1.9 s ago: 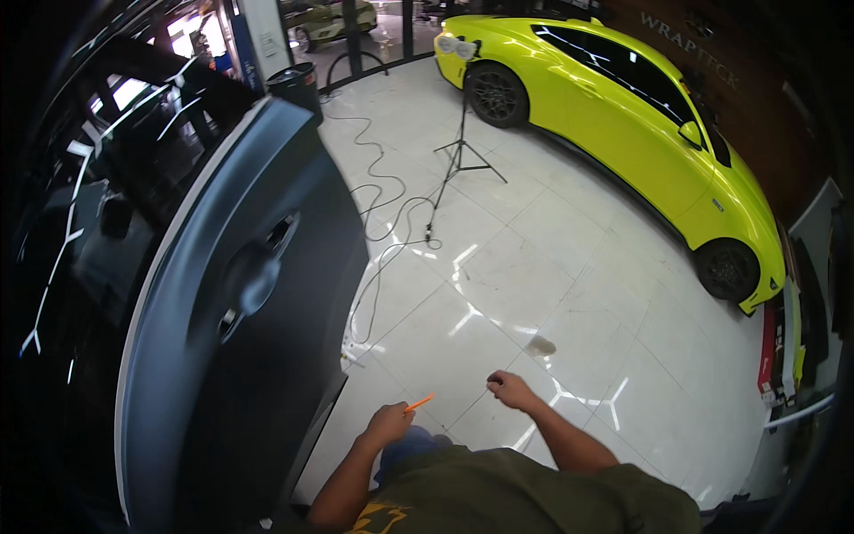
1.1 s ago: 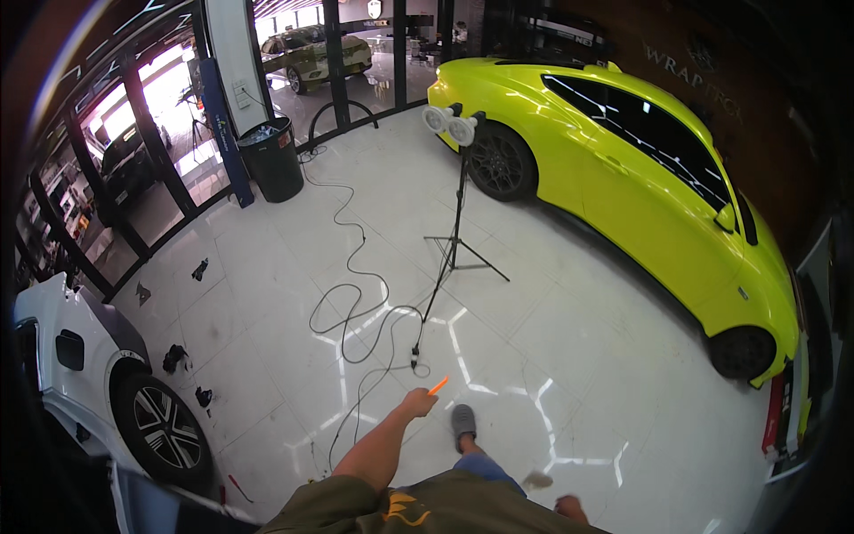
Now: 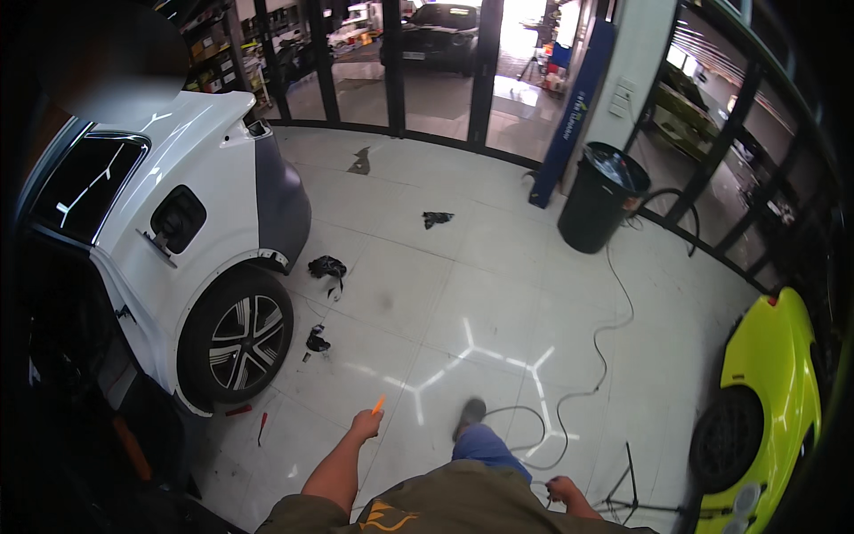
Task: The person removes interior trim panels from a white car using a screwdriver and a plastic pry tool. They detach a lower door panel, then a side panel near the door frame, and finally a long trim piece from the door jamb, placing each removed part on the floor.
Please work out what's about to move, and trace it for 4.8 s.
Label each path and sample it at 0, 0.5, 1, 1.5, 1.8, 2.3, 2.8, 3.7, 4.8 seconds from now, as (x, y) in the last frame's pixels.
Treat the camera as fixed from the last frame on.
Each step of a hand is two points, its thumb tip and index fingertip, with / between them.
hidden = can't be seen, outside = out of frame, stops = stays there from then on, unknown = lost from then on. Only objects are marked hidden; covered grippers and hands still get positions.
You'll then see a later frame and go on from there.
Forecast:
orange plastic pry tool: (378, 406) (324, 318) (324, 204) (299, 159) (280, 170) (240, 156) (210, 155) (158, 180) (92, 229)
left hand: (377, 413)/(375, 422) (333, 323)/(337, 331) (323, 203)/(322, 211) (302, 158)/(300, 163) (281, 165)/(281, 171) (241, 154)/(242, 159) (214, 151)/(215, 153) (159, 178)/(161, 179) (91, 227)/(93, 229)
right hand: (542, 486)/(543, 487) (487, 246)/(490, 248) (445, 220)/(448, 224) (395, 137)/(396, 138) (336, 101)/(337, 103) (320, 131)/(323, 132) (234, 110)/(235, 111) (186, 141)/(185, 141) (106, 206)/(107, 206)

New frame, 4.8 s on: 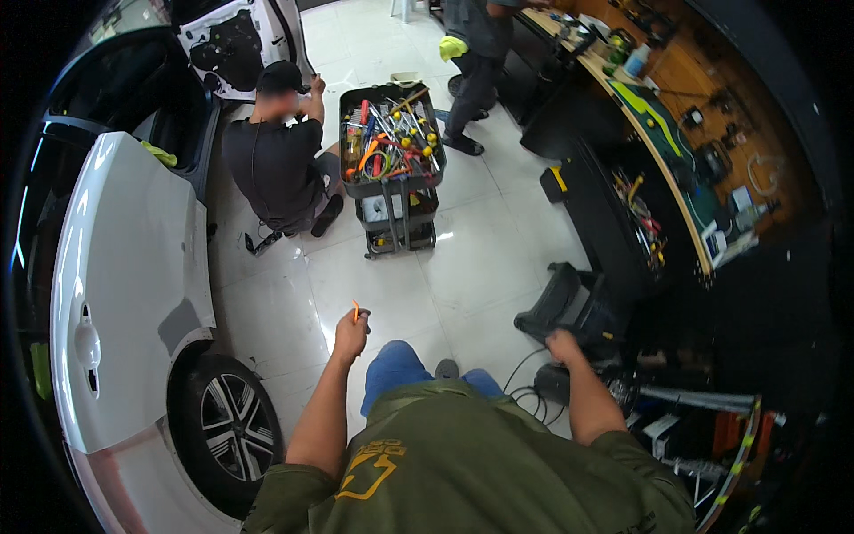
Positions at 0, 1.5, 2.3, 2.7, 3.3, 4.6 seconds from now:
orange plastic pry tool: (356, 314) (396, 167) (364, 112) (425, 129) (375, 377) outside
wide red plastic pry tool: hidden hidden (383, 99) (425, 127) (383, 349) outside
left hand: (381, 307)/(384, 309) (405, 167)/(396, 166) (375, 103)/(373, 107) (427, 118)/(425, 126) (347, 369)/(355, 365) outside
right hand: (562, 348)/(564, 346) (414, 159)/(416, 151) (411, 107)/(401, 91) (452, 144)/(434, 135) outside outside

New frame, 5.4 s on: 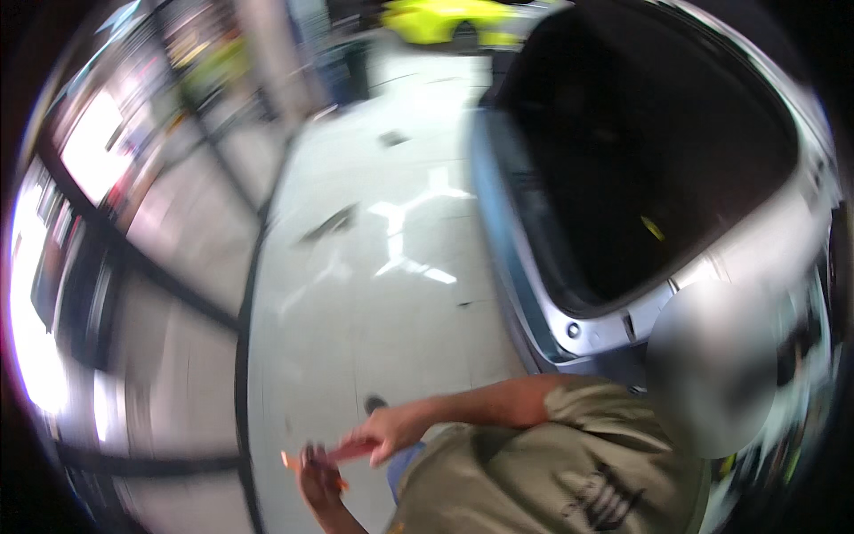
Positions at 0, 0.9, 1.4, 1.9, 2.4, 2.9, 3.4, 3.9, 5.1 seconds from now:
orange plastic pry tool: (310, 469) (293, 229) (304, 152) (279, 176) (373, 98) (446, 73) (487, 64) (531, 68) (610, 120)
wide red plastic pry tool: (347, 451) (310, 158) (321, 98) (357, 55) (424, 44) (468, 37) (522, 68) (552, 65) (592, 78)
left hand: (307, 456)/(312, 444) (303, 158)/(298, 164) (314, 98)/(314, 102) (302, 128)/(297, 130) (381, 73)/(379, 73) (453, 43)/(454, 45) (491, 40)/(492, 43) (536, 44)/(538, 46) (610, 77)/(610, 81)
right hand: (380, 464)/(347, 446) (318, 162)/(318, 164) (327, 95)/(328, 94) (365, 57)/(365, 59) (423, 44)/(424, 48) (468, 37)/(470, 40) (519, 67)/(517, 69) (549, 64)/(549, 66) (592, 75)/(590, 78)

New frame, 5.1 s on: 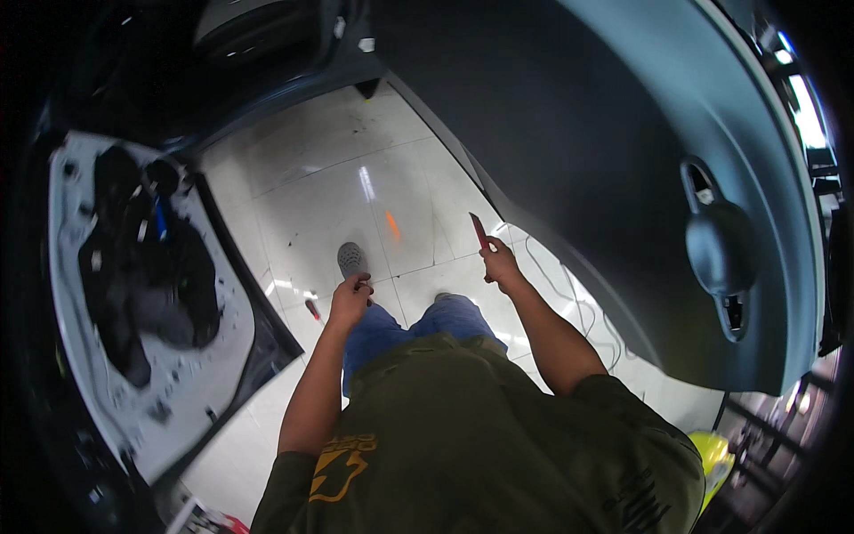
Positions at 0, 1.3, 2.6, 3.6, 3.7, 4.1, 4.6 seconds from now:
wide red plastic pry tool: (480, 234) (484, 228) (482, 221) (476, 209) (475, 209) (477, 191) (471, 201)
black and silver lower door trim panel: (447, 144) (463, 171) (461, 150) (453, 148) (456, 149) (456, 152) (451, 145)
left hand: (365, 287)/(368, 275) (482, 179)/(493, 186) (470, 201)/(482, 198) (466, 187)/(474, 184) (467, 188)/(474, 185) (467, 189)/(472, 186) (455, 166)/(466, 159)
right hand: (481, 250)/(485, 238) (476, 241)/(484, 240) (474, 227)/(481, 225) (471, 229)/(474, 222) (471, 224)/(474, 218) (480, 198)/(479, 197) (469, 217)/(470, 212)

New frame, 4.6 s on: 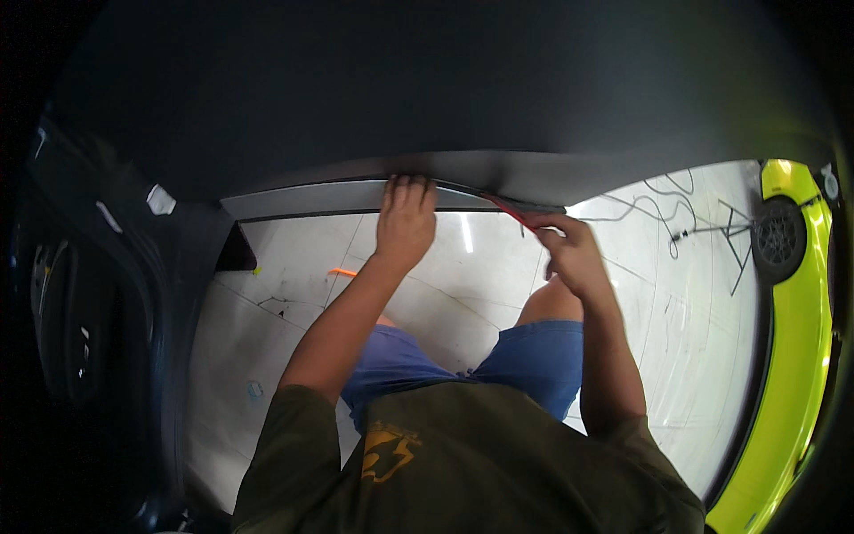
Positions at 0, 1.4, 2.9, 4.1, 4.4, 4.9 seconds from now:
wide red plastic pry tool: (514, 214) hidden (425, 284) (411, 372) stops
black and silver lower door trim panel: (387, 198) (373, 197) (395, 224) (358, 288) (351, 299) (394, 280)
left hand: (429, 206)/(431, 181) (446, 212)/(444, 195) (424, 279)/(431, 282) (361, 294)/(359, 293) (363, 321)/(358, 313) (396, 305)/(391, 293)
right hand: (540, 234)/(529, 227) (366, 199)/(373, 196) (448, 300)/(444, 279) (439, 353)/(426, 342) (422, 336)/(416, 316) (426, 303)/(434, 294)

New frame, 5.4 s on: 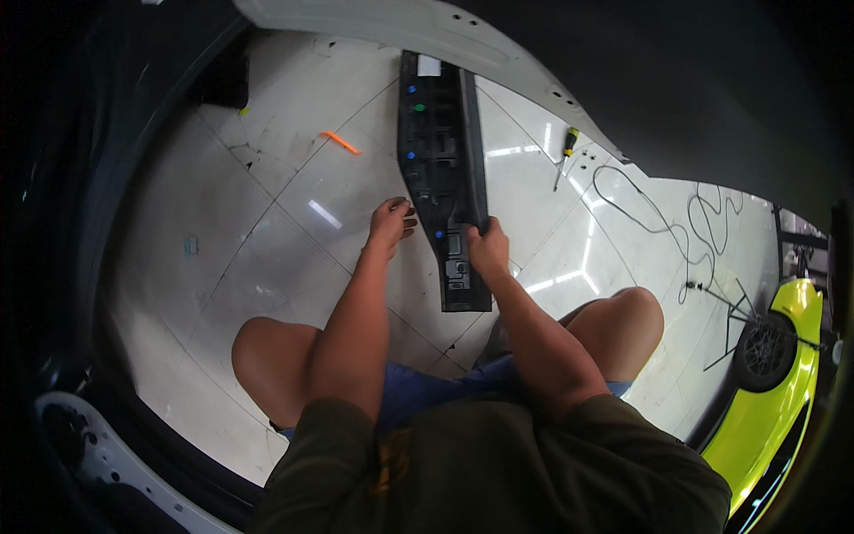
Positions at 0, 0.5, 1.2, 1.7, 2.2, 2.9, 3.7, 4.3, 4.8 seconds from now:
wide red plastic pry tool: (365, 288) (365, 288) (384, 303) (395, 311) (408, 288) (495, 238) (473, 250) (491, 248) (505, 248)
black and silver lower door trim panel: (446, 176) (459, 168) (606, 188) (595, 222) (593, 222) (611, 201) (621, 235) (606, 232) (622, 230)
left hand: (409, 205)/(409, 201) (418, 218)/(416, 216) (379, 244)/(356, 238) (384, 272)/(378, 268) (393, 256)/(387, 253) (423, 220)/(426, 217) (417, 240)/(419, 238) (431, 222)/(429, 220) (448, 214)/(438, 205)
right hand: (471, 227)/(486, 220) (483, 225)/(494, 223) (619, 163)/(626, 159) (610, 231)/(614, 237) (598, 247)/(607, 253) (546, 252)/(550, 245) (632, 254)/(624, 256) (600, 271)/(599, 276) (605, 249)/(617, 246)

